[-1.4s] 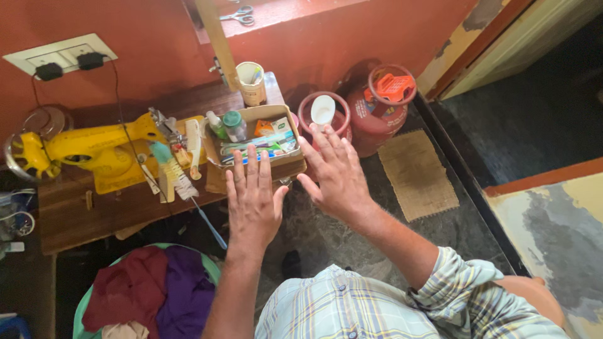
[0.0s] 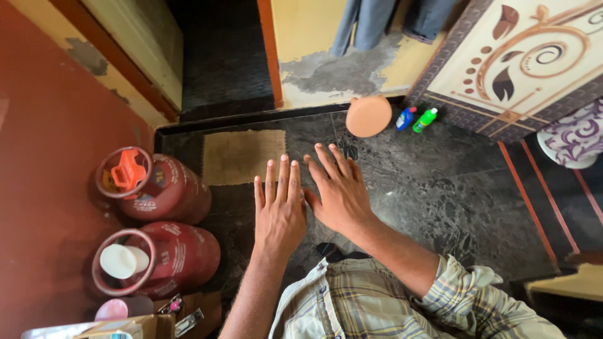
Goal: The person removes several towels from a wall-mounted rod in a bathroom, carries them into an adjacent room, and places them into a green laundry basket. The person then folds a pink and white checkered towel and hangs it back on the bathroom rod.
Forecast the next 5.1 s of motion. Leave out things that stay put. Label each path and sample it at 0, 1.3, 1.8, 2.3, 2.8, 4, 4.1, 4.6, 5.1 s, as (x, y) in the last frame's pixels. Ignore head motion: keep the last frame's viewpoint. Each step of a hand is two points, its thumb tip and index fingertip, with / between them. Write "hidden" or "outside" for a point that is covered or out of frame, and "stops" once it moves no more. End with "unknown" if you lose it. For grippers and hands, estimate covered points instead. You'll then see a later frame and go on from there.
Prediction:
left hand: (300, 196)/(291, 162) (235, 260)/(198, 237) (202, 318)/(150, 316) outside outside (214, 162)/(180, 129) (222, 145)/(193, 111) (223, 80)/(203, 42) (233, 1)/outside
right hand: (306, 192)/(310, 157) (232, 252)/(210, 221) (193, 314)/(158, 292) outside outside (220, 144)/(206, 111) (232, 127)/(220, 94) (234, 51)/(230, 14) outside

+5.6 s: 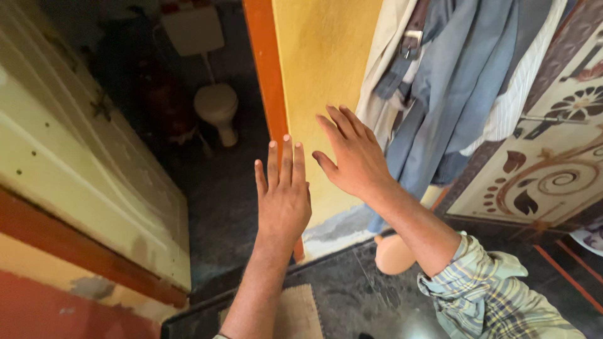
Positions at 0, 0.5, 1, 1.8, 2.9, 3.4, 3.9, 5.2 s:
left hand: (304, 183)/(295, 143) (310, 112)/(300, 67) (326, 64)/(310, 10) (304, 40)/outside (305, 42)/outside (293, 48)/outside (287, 129)/(273, 89) (238, 236)/(212, 213)
right hand: (318, 155)/(321, 115) (323, 78)/(332, 25) (333, 18)/outside (335, 14)/outside (331, 26)/outside (330, 28)/outside (301, 126)/(304, 90) (244, 237)/(231, 201)

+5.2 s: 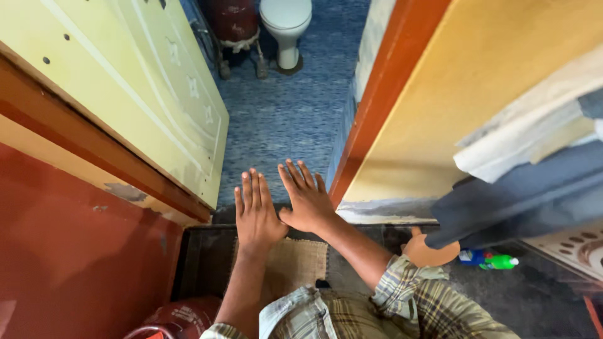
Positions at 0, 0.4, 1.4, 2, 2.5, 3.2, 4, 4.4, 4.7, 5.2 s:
left hand: (281, 209)/(258, 174) (264, 180)/(243, 149) (240, 117)/(223, 86) (258, 46)/(243, 16) (266, 14)/outside outside outside outside outside outside
right hand: (287, 213)/(283, 166) (266, 184)/(263, 141) (235, 116)/(243, 84) (256, 45)/(259, 17) (263, 11)/outside outside outside outside outside outside

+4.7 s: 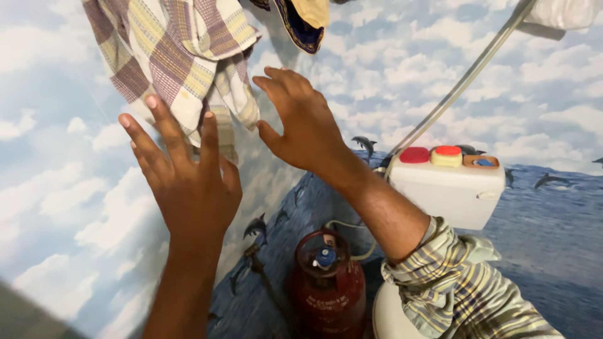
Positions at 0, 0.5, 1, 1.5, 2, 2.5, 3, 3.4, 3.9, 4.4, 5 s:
pink and white checkered towel: (174, 61) (170, 46) (166, 47) (175, 60) (219, 101) (211, 112) (304, 218) (299, 219) (256, 160) (260, 170) (292, 211)
yellow and navy blue cloth: (300, 21) (300, 21) (300, 21) (300, 21) (300, 21) (300, 21) (300, 21) (300, 21) (300, 21) outside (328, 199)
left hand: (218, 153)/(211, 110) (206, 149)/(201, 133) (215, 181)/(211, 147) (260, 221)/(265, 205) (261, 155)/(190, 114) (272, 171)/(246, 128) (274, 191)/(279, 160) (288, 202)/(276, 159) (247, 141)/(216, 97) (250, 155)/(212, 108) (289, 191)/(269, 142)
right hand: (260, 127)/(258, 78) (258, 128)/(253, 82) (223, 75)/(243, 4) (230, 107)/(216, 73) (278, 192)/(270, 166) (311, 229)/(290, 202) (311, 201)/(296, 157) (302, 195)/(288, 156) (300, 80)/(303, 53) (329, 63)/(316, 59) (319, 182)/(320, 175)

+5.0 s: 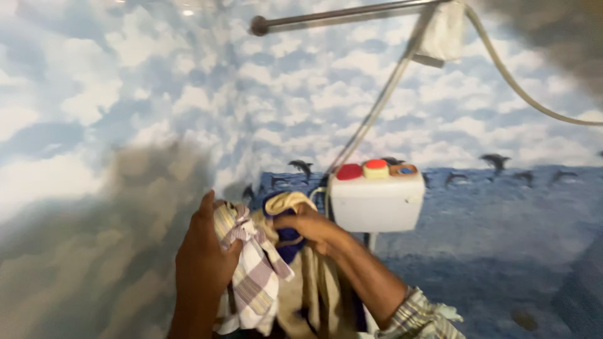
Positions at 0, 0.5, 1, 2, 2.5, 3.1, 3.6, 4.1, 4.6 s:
pink and white checkered towel: (250, 268) outside outside outside outside hidden hidden hidden hidden
yellow and navy blue cloth: (301, 259) outside outside outside hidden hidden hidden hidden hidden
left hand: (240, 242)/(209, 192) (287, 316)/(257, 265) outside outside outside unknown
right hand: (271, 224)/(270, 214) (343, 316)/(336, 307) outside outside outside unknown

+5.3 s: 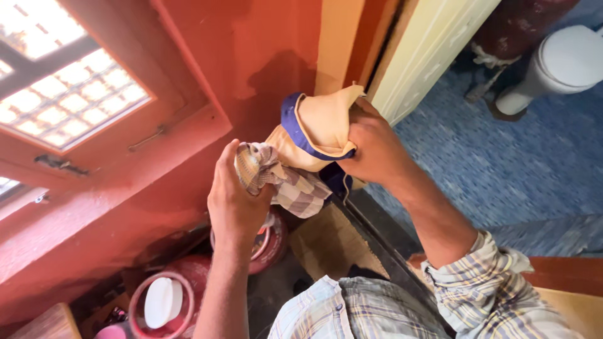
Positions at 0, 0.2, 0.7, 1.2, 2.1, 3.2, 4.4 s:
pink and white checkered towel: (278, 181) (249, 198) (200, 253) outside outside outside outside
yellow and navy blue cloth: (316, 132) (280, 148) (247, 180) (229, 225) outside outside outside
left hand: (269, 184)/(235, 142) (241, 203)/(199, 165) (184, 253)/(124, 240) outside outside outside outside
right hand: (334, 153)/(321, 130) (303, 170)/(287, 148) (272, 187)/(258, 174) (258, 241)/(248, 222) outside outside outside

